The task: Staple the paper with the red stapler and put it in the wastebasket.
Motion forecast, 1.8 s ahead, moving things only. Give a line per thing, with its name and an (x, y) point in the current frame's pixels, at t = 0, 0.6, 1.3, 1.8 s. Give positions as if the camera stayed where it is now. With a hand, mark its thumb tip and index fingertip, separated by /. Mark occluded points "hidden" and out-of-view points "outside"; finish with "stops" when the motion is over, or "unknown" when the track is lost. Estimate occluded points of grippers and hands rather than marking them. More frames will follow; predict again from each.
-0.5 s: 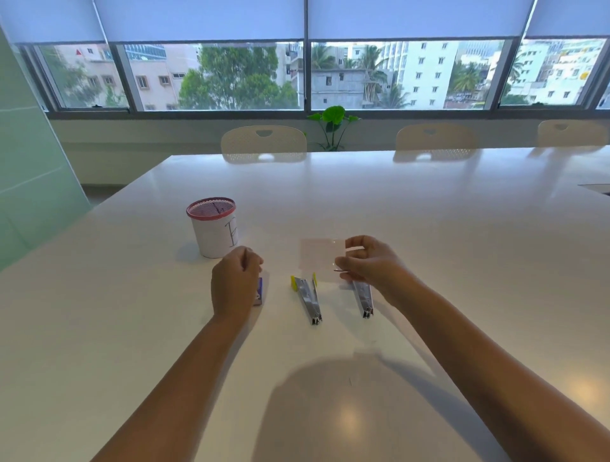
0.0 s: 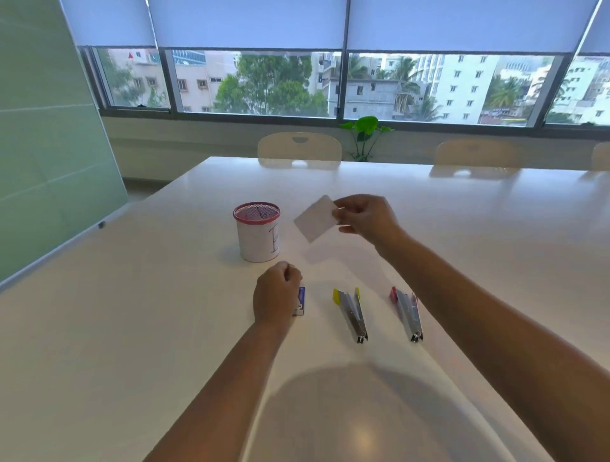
small white paper: (316, 218) (257, 208) hidden hidden
left hand: (290, 264)/(296, 276) (293, 258)/(296, 266) (297, 259)/(299, 269) (384, 291)/(370, 276)
right hand: (334, 210)/(335, 204) (269, 194)/(264, 189) (330, 209)/(330, 194) (397, 287)/(412, 265)

